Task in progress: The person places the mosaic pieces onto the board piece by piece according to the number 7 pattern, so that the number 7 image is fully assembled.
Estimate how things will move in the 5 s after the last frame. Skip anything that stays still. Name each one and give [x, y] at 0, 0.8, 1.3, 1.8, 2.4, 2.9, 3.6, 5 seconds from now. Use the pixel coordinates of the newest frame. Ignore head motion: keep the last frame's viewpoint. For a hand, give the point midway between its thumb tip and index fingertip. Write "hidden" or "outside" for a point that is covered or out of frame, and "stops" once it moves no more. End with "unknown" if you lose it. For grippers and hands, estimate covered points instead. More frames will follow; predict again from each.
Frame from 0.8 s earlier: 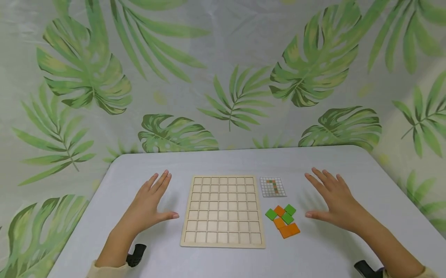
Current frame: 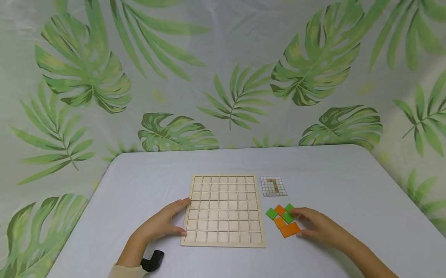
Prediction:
orange square tile: [294, 229] [293, 228] [256, 190] [223, 180] [218, 187] stops
green square tile: [289, 208] [289, 208] [289, 208] [289, 208] [289, 208] [289, 208] [289, 208] [277, 190]
right hand: [295, 222] [294, 227] [258, 190] [226, 180] [220, 187] [221, 183] [272, 189] [279, 192]

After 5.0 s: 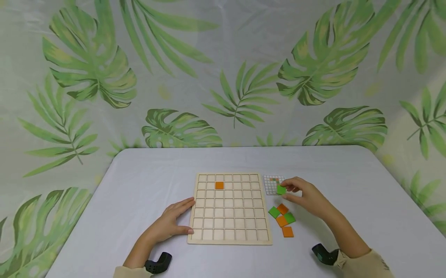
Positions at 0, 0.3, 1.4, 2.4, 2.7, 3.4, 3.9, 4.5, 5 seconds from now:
green square tile: [281, 189] [257, 178] [228, 185] stops
orange square tile: [282, 208] [282, 208] [282, 208] [282, 208] [282, 209] [278, 202] [248, 181] [237, 185] [237, 185]
right hand: [283, 191] [260, 179] [231, 185] [279, 200] [283, 205] [281, 201] [252, 180] [240, 184] [246, 180]

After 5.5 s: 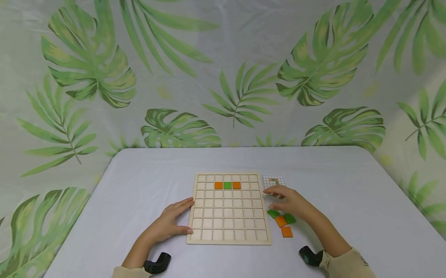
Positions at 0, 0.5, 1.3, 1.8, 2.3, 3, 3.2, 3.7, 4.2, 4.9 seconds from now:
green square tile: [273, 214] [273, 212] [272, 207] [245, 191] [238, 193] stops
right hand: [268, 198] [275, 209] [276, 206] [250, 191] [242, 192] [249, 190] [263, 195] [281, 217] stops

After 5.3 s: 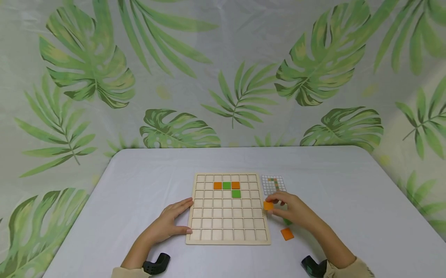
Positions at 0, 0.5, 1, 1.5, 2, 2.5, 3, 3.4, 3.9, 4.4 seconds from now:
orange square tile: [268, 205] [241, 201] [236, 203] stops
green square tile: [288, 222] [288, 222] [288, 222] [288, 222] [288, 222] [289, 220] [275, 205] [246, 206] [238, 212] [237, 212]
right hand: [269, 206] [241, 201] [238, 202] [246, 199] [283, 210] [289, 220] [275, 206] [246, 206] [238, 211] [238, 211]

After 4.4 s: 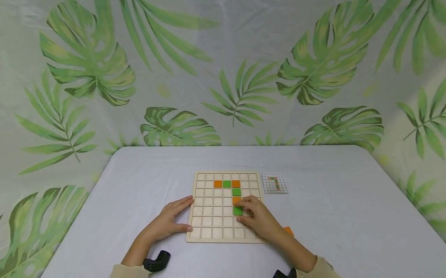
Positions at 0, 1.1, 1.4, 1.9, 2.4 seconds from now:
orange square tile: [289, 231] [289, 231] [283, 231] [250, 216] [238, 221]
right hand: [239, 210] [287, 231] [283, 230] [253, 216] [240, 221]

